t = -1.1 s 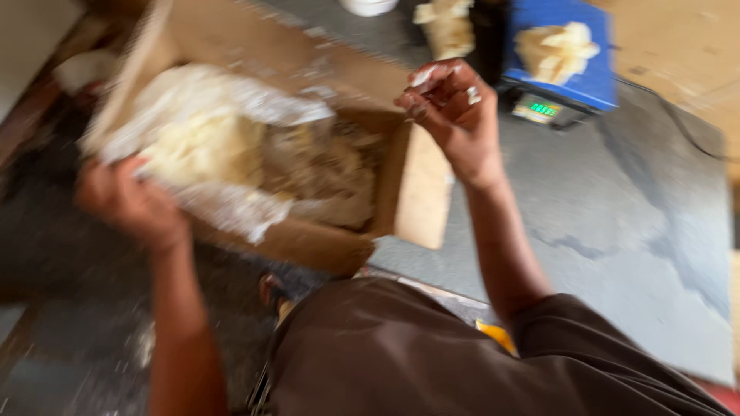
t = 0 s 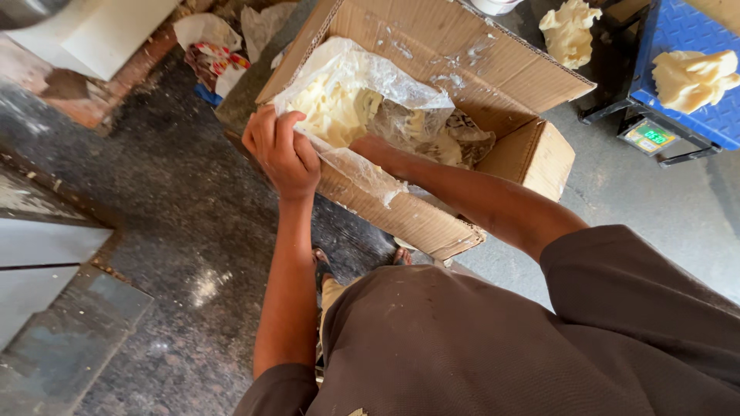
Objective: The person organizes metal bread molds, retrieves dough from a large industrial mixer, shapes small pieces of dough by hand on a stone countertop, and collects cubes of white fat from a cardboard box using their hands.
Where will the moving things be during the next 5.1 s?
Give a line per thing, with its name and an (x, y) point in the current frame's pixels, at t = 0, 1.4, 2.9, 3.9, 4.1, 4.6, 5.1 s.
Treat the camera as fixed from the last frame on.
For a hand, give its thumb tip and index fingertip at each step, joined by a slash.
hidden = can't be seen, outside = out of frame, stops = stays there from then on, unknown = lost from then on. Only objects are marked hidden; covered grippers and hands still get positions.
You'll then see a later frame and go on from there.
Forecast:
open cardboard box of white fat with plastic liner: (399, 121) (416, 113) (385, 115) (398, 125) (402, 123) (388, 118) (413, 115)
left hand: (289, 129)/(301, 115) (299, 129)/(298, 118) (282, 146)/(287, 132) (298, 126)/(295, 120) (292, 124)/(293, 113) (299, 118)/(271, 101) (295, 100)/(251, 80)
right hand: (351, 166)/(349, 161) (362, 182)/(346, 172) unknown

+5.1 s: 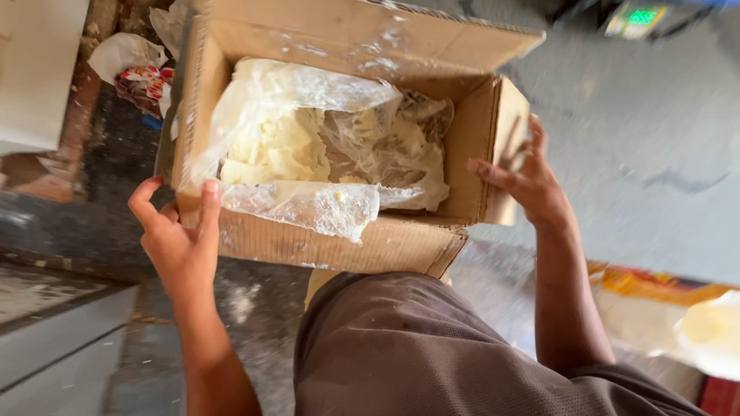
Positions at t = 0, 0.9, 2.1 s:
open cardboard box of white fat with plastic liner: (345, 139) outside (315, 279)
left hand: (209, 183)/(154, 177) (252, 324)/(268, 277) (234, 283)/(240, 255)
right hand: (474, 168)/(529, 115) outside (367, 301)/(409, 275)

